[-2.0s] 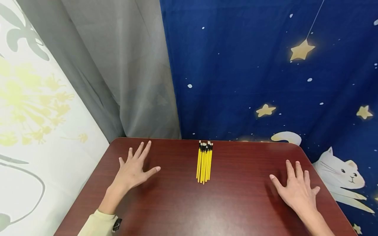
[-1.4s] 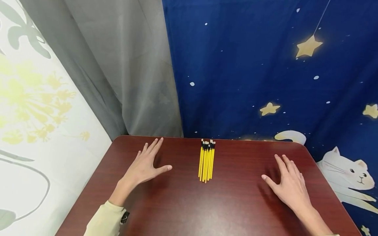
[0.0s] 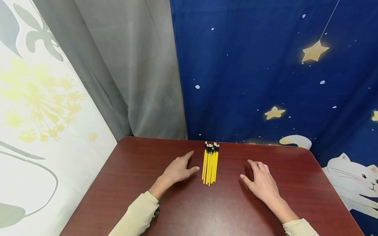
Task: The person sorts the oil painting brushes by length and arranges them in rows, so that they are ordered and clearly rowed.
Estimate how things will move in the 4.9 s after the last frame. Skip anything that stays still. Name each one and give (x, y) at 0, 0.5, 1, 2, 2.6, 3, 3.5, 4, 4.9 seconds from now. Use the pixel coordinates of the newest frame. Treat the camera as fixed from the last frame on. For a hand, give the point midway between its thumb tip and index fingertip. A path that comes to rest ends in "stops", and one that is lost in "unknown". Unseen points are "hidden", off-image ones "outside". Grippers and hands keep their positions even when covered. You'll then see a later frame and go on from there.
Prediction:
left hand: (193, 160) (198, 160) (204, 164) (205, 159) (204, 155) stops
right hand: (242, 168) (230, 168) (219, 162) (211, 165) (211, 165) (212, 165) stops

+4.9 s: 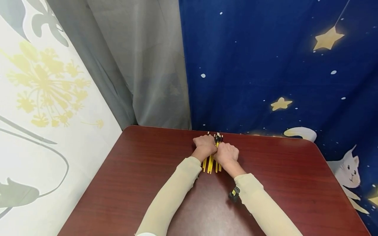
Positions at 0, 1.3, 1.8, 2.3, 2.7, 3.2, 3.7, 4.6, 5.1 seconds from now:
yellow paintbrush: (205, 155) (208, 150) (199, 147) (186, 146) (179, 147) (176, 144) (175, 143) (181, 145) (182, 146)
yellow paintbrush: hidden (217, 152) (213, 152) (201, 149) (192, 147) (185, 145) stops
left hand: (210, 147) (204, 145) (195, 145) (181, 144) (176, 145) (175, 141) (175, 141) (178, 143) (177, 143)
right hand: (216, 154) (214, 155) (210, 154) (200, 153) (191, 151) (184, 149) stops

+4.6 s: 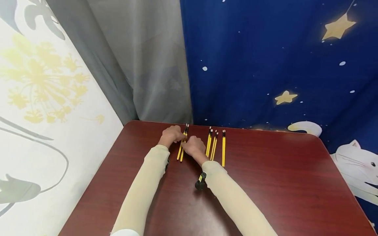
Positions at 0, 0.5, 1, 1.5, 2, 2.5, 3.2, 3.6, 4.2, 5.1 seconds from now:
left hand: (180, 140) (179, 140) (178, 140) (178, 135) (187, 130) (199, 142) (203, 155) (205, 155) stops
right hand: (182, 147) (183, 147) (184, 148) (188, 145) (204, 141) (217, 147) (217, 153) (219, 153) (215, 152) (214, 152)

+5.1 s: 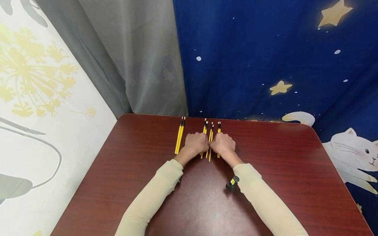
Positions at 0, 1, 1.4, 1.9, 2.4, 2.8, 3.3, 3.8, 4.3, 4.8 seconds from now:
thin yellow paintbrush: (211, 143) (212, 142) (214, 140) (221, 135) (230, 137) (233, 137) stops
thin yellow paintbrush: (209, 140) (210, 141) (211, 140) (213, 140) (213, 136) (223, 132) (229, 135) stops
left hand: (201, 146) (204, 147) (205, 148) (208, 149) (208, 144) (217, 143) (225, 143) (228, 143) stops
right hand: (209, 145) (210, 143) (211, 142) (217, 139) (228, 139) (230, 139) (232, 139) stops

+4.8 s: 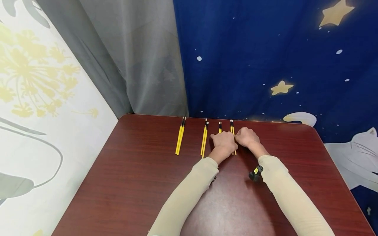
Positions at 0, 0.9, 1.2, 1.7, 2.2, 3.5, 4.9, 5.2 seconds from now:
yellow paintbrush: (221, 140) (221, 140) (221, 140) (221, 140) (220, 140) (222, 141) (231, 137) (231, 137)
left hand: (229, 145) (218, 135) (213, 136) (214, 138) (214, 139) (216, 140) (220, 135) (220, 136)
right hand: (235, 139) (230, 138) (224, 140) (219, 143) (220, 144) (220, 147) (227, 140) (227, 140)

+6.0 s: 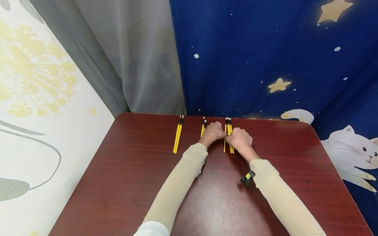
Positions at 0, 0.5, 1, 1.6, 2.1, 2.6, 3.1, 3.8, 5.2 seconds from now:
yellow paintbrush: (201, 134) (201, 134) (201, 134) (201, 135) (201, 136) (199, 136) (198, 138) (190, 142) (160, 181)
yellow paintbrush: (203, 138) (203, 138) (203, 138) (203, 138) (203, 141) (204, 143) (207, 144) (203, 149) (179, 184)
left hand: (221, 135) (216, 134) (208, 131) (197, 135) (195, 135) (195, 137) (195, 138) (185, 145) (157, 182)
right hand: (226, 140) (225, 142) (212, 140) (201, 142) (202, 145) (202, 147) (205, 150) (201, 153) (178, 188)

